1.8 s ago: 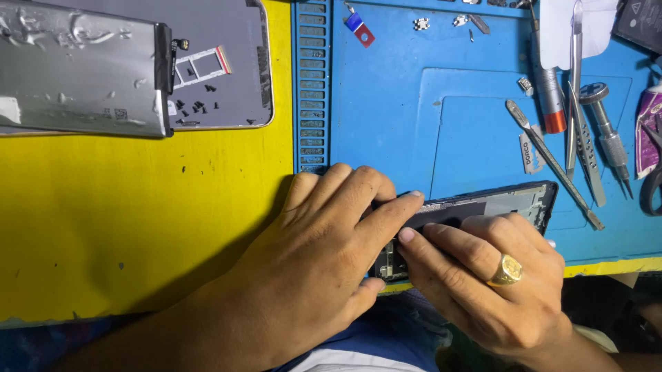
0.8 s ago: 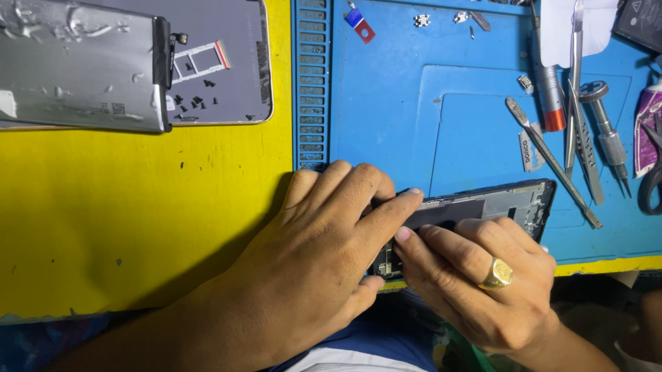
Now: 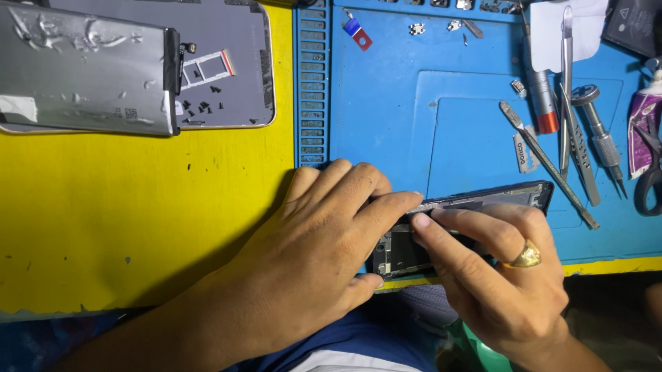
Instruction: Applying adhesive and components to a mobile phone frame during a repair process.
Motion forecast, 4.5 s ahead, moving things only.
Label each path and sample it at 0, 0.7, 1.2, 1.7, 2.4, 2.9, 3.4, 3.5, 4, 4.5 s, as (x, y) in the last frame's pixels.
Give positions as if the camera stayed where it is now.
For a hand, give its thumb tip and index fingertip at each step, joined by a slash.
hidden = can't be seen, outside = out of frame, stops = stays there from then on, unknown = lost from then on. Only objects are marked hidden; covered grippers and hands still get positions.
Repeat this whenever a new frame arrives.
phone mid-frame: (460, 227) (475, 233) (481, 239) (513, 258) (444, 331) (434, 302) (453, 299) (454, 300) (397, 259) (422, 281)
metal craft knife: (471, 222) (513, 266) (527, 263) outside (568, 293) (484, 262) outside outside outside outside
left hand: (377, 282)/(420, 205) (404, 261)/(430, 201) (412, 263)/(440, 217) (463, 260)/(477, 193) (418, 351)/(435, 333) (411, 326)/(426, 311) (446, 338)/(462, 325) (441, 339)/(461, 326) (384, 309)/(395, 282) (400, 316)/(423, 314)
right hand: (432, 237)/(418, 217) (477, 277)/(466, 260) (492, 266)/(496, 243) (572, 284)/(565, 275) (515, 346)/(505, 301) (463, 279)/(439, 250) (630, 188)/(623, 174) outside outside outside

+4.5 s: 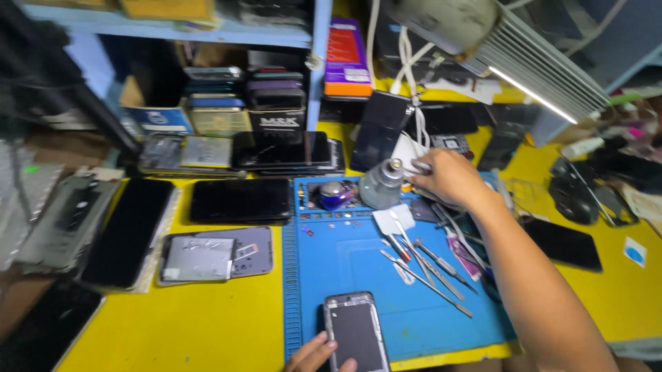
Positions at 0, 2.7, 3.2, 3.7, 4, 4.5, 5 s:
phone mid-frame: (356, 339) (395, 314) (405, 307) (399, 313) (400, 316) (395, 317) (428, 339)
metal craft knife: (420, 167) (453, 330) (451, 331) (453, 334) (455, 335) (457, 337) (473, 356)
labelled bubble wrap pouch: hidden hidden hidden hidden (2, 165) outside (354, 325)
right hand: (411, 179)/(418, 168) (417, 329)/(411, 314) (428, 330)/(419, 311) (422, 330)/(414, 308) (425, 334)/(414, 315) (414, 338)/(407, 320) (448, 361)/(439, 337)

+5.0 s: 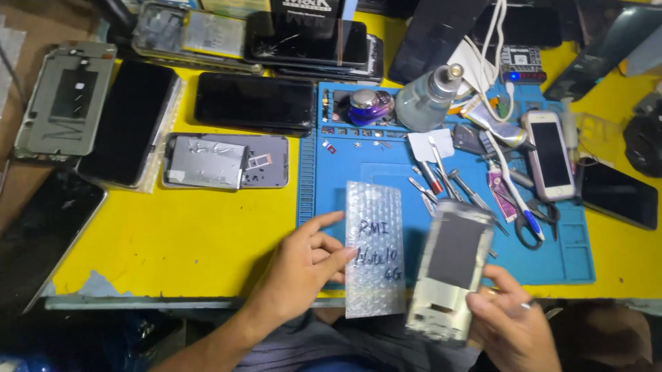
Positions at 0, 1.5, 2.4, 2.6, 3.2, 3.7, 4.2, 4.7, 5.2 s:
phone mid-frame: (451, 272) (376, 258) (372, 250) (373, 251) (371, 247) (373, 251) stops
metal craft knife: (499, 295) (419, 223) (392, 230) (389, 229) (390, 230) (393, 224) (393, 217) (392, 215) (394, 221)
left hand: (352, 253)/(342, 212) (366, 290)/(370, 268) (364, 268)/(369, 257) (364, 270)/(372, 254) (360, 262)/(369, 252) (357, 271)/(371, 259) stops
right hand: (471, 296)/(463, 272) (394, 235)/(399, 201) (370, 239)/(368, 225) (367, 237)/(367, 224) (368, 238)/(367, 226) (365, 233)/(365, 223) (366, 227)/(365, 218) (364, 225)/(363, 215) (376, 227)/(369, 214)

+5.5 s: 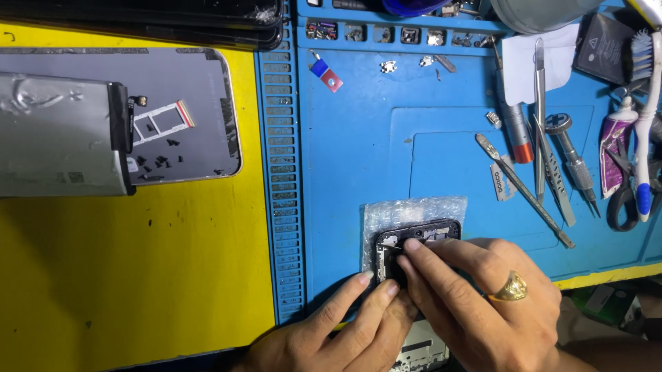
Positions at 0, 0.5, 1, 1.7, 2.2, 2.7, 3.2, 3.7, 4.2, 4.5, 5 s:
metal craft knife: (460, 260) (446, 260) (447, 261) hidden hidden hidden (468, 288) hidden hidden hidden (469, 268)
left hand: (394, 332)/(409, 302) (393, 336)/(408, 298) (397, 342)/(408, 301) (395, 338)/(406, 299) (406, 337)/(411, 300) (405, 326)/(400, 305) (395, 330)/(400, 304) (390, 345)/(403, 316) (391, 345)/(402, 316) (392, 343)/(402, 315) (391, 338)/(405, 308)
right hand: (406, 257)/(410, 242) (404, 256)/(405, 241) (404, 257)/(404, 242) (403, 265)/(403, 246) (401, 274)/(403, 253) (398, 281)/(406, 263) (397, 289)/(404, 271) (403, 272)/(405, 256) (407, 269)/(405, 252) (402, 279)/(405, 261) (407, 264)/(404, 246)

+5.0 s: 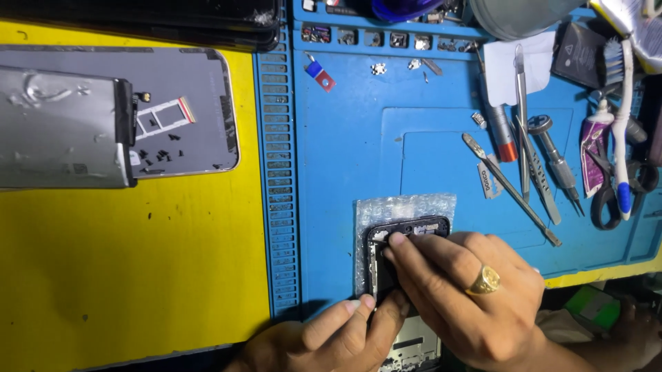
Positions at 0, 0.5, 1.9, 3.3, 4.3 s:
phone mid-frame: (405, 297) (408, 299) (424, 320) (450, 340) (475, 260)
metal craft knife: (455, 256) (460, 262) (468, 274) (488, 282) (614, 301)
labelled bubble wrap pouch: (402, 280) (402, 280) (402, 280) (402, 280) (461, 260)
left hand: (383, 328)/(397, 300) (386, 346)/(396, 311) (382, 267)/(354, 287) (419, 294)/(400, 274) (441, 293)/(511, 207)
right hand: (398, 255)/(394, 238) (398, 268)/(397, 247) (403, 281)/(403, 264) (432, 293)/(435, 270) (600, 293)/(624, 291)

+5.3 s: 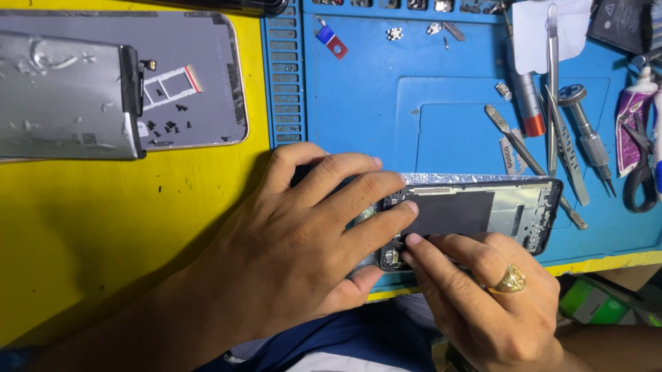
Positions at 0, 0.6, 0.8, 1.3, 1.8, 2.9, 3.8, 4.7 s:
metal craft knife: (465, 262) (466, 274) (466, 274) (466, 274) (470, 270) (485, 257) (488, 235) (484, 243)
left hand: (387, 253)/(408, 212) (380, 247)/(403, 209) (383, 243)/(401, 206) (384, 243)/(400, 203) (384, 243)/(401, 203) (407, 226)/(405, 208) (407, 218)/(409, 211) (400, 233)/(410, 209)
right hand: (413, 252)/(415, 237) (417, 271)/(406, 249) (409, 270)/(404, 251) (405, 267)/(404, 251) (411, 271)/(407, 250) (415, 271)/(410, 271) (411, 253)/(419, 262) (466, 294)/(420, 252)

